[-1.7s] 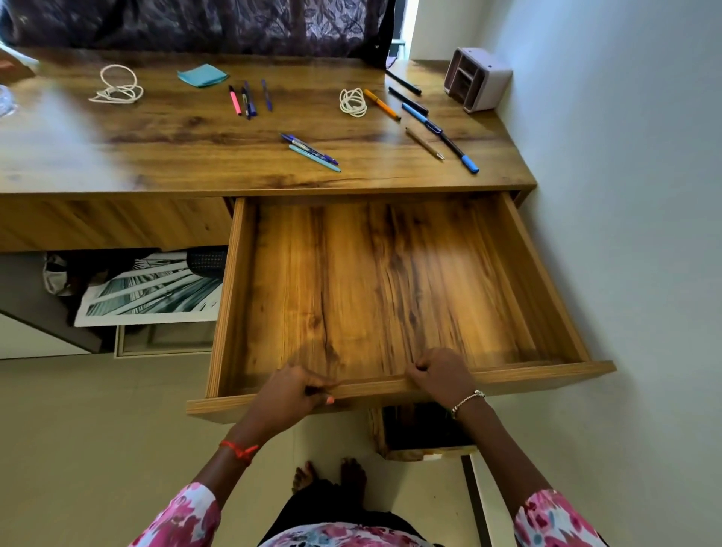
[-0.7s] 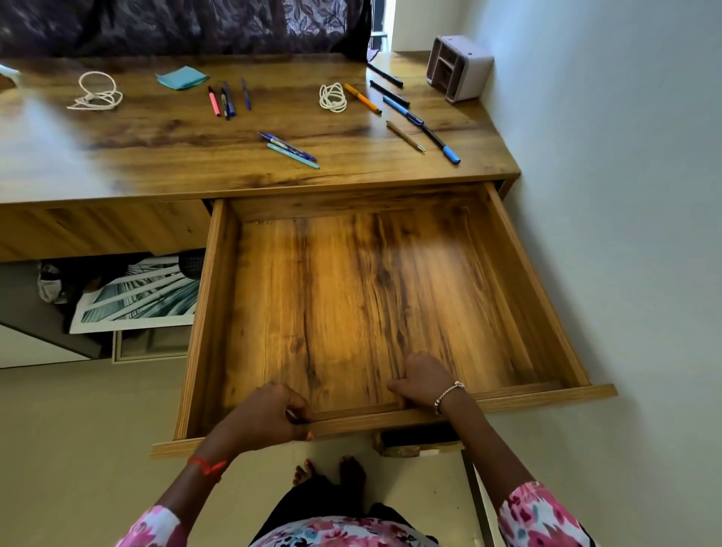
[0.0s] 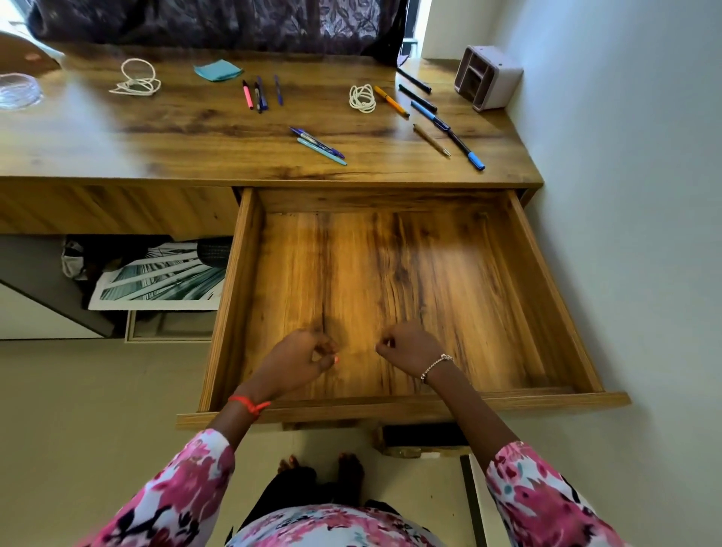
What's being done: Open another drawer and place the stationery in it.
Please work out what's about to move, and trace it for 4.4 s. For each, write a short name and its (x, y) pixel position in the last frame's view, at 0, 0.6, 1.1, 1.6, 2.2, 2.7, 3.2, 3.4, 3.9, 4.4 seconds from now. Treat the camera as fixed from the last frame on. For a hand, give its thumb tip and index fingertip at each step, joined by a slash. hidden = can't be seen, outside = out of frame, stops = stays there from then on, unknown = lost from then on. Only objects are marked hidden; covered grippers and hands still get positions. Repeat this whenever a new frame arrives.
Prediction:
light blue sticky note pad: (218, 71) (218, 71) (218, 71) (218, 71) (218, 71) (216, 67) (204, 78) (200, 87) (275, 167) (303, 241)
left hand: (337, 355)/(340, 348) (216, 265)/(224, 253) (69, 203)/(79, 192) (96, 148)/(103, 142) (154, 112)/(164, 106) (163, 120)/(166, 105) (160, 117)/(166, 104) (159, 117)/(167, 109) (180, 161)/(207, 152) (225, 226)/(258, 212)
right hand: (373, 340)/(380, 343) (235, 251)/(250, 264) (116, 194)/(143, 212) (136, 138)/(158, 159) (198, 82)/(202, 94) (207, 71)/(232, 79) (214, 91)/(211, 90) (214, 100)/(214, 93) (296, 189)/(295, 179) (316, 255)/(326, 256)

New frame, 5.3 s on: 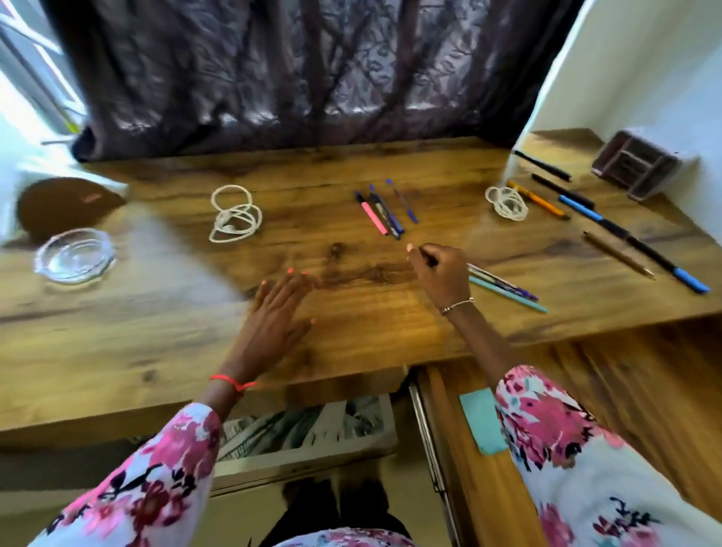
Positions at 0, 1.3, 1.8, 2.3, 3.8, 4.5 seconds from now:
loosely coiled white cable: (236, 215) (236, 217) (356, 253) (587, 397) (564, 388) (564, 388)
left hand: (319, 316)/(311, 286) (207, 277)/(199, 251) (316, 283)/(305, 252) (487, 399)/(494, 355) (466, 315)/(453, 268) (463, 316)/(452, 272)
right hand: (409, 245)/(422, 272) (252, 231)/(250, 229) (372, 275)/(368, 269) (588, 432)/(587, 422) (537, 244)/(540, 233) (509, 230)/(511, 218)

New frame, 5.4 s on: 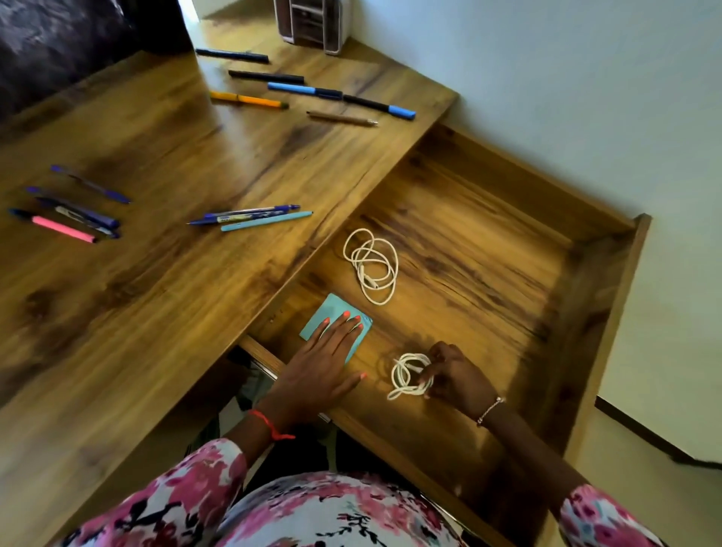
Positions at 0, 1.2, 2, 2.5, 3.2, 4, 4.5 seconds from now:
bunch of teal and blue pens: (253, 217) (238, 215) (453, 293) (439, 316) (448, 324) (438, 323) (435, 321)
left hand: (367, 364)/(354, 327) (242, 297)/(227, 265) (360, 345)/(359, 311) (362, 335)/(352, 310) stops
right hand: (424, 398)/(417, 386) (246, 214)/(240, 198) (463, 308)/(457, 294) (445, 331)/(444, 329) (425, 316)/(451, 291) (434, 333)/(432, 325) (428, 320)/(428, 310)

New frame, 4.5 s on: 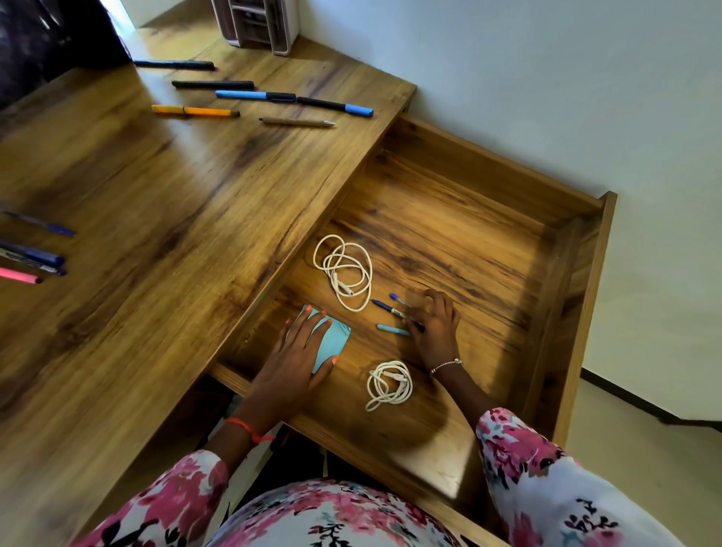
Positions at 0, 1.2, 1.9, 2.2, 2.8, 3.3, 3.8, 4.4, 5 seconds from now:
bunch of pink and blue pens: (32, 255) (32, 255) (32, 255) (32, 255) (32, 255) (23, 246) (37, 249) (217, 214) (426, 272)
left hand: (338, 350)/(327, 322) (337, 349)/(325, 319) (336, 354)/(327, 319) (334, 355)/(329, 317) (102, 325)/(93, 306) outside outside (151, 291)/(129, 251) (323, 374)/(330, 338)
right hand: (407, 322)/(406, 311) (429, 311)/(420, 305) (417, 344)/(418, 336) (408, 342)/(417, 329) (191, 244)/(199, 242) outside outside/(14, 242) (214, 227)/(217, 214) (435, 284)/(433, 268)

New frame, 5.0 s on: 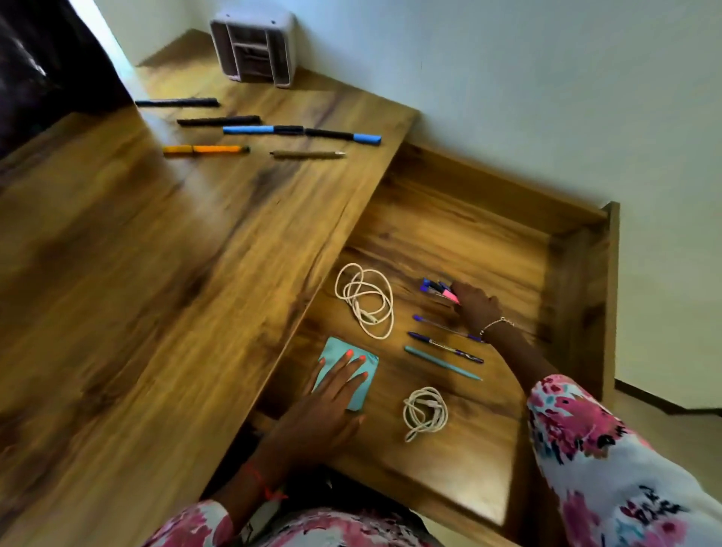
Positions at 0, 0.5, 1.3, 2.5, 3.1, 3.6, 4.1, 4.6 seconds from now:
right hand: (456, 305)/(452, 288) (447, 307)/(445, 278) (450, 320)/(447, 289) (451, 293)/(450, 289) (459, 283)/(460, 280) (457, 307)/(458, 301) (456, 320)/(456, 314) (447, 311)/(448, 310)

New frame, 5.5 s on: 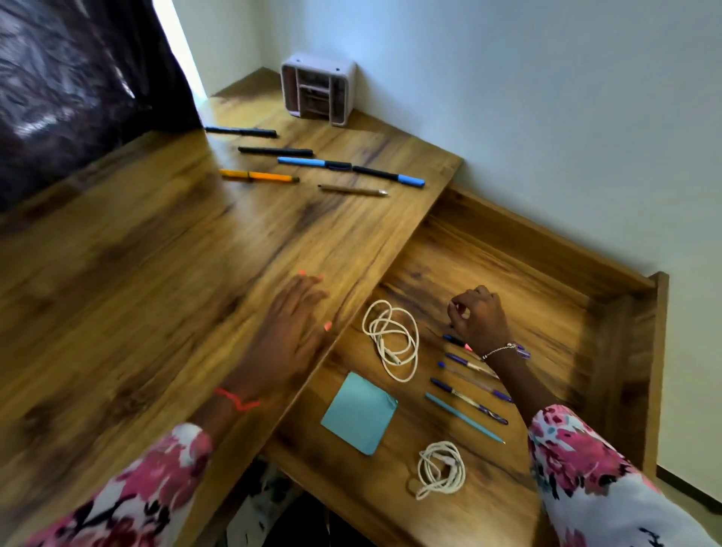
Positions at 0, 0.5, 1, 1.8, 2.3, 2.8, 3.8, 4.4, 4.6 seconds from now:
bunch of orange, blue, black and brown pens: (307, 162) (307, 162) (314, 164) (370, 152) (313, 165) (256, 172) (245, 138) (253, 156) (286, 181)
left hand: (329, 321)/(329, 295) (262, 258)/(255, 228) (262, 256)/(254, 223) (261, 254)/(252, 222) (250, 246)/(227, 220) (253, 248)/(231, 227) (254, 255)/(230, 231) stops
right hand: (452, 306)/(454, 315) (361, 208)/(361, 204) (345, 187)/(342, 180) (370, 156)/(377, 152) (314, 172)/(322, 166) (251, 182)/(263, 166) (257, 140)/(255, 128) (261, 142)/(258, 133) (296, 172)/(298, 168)

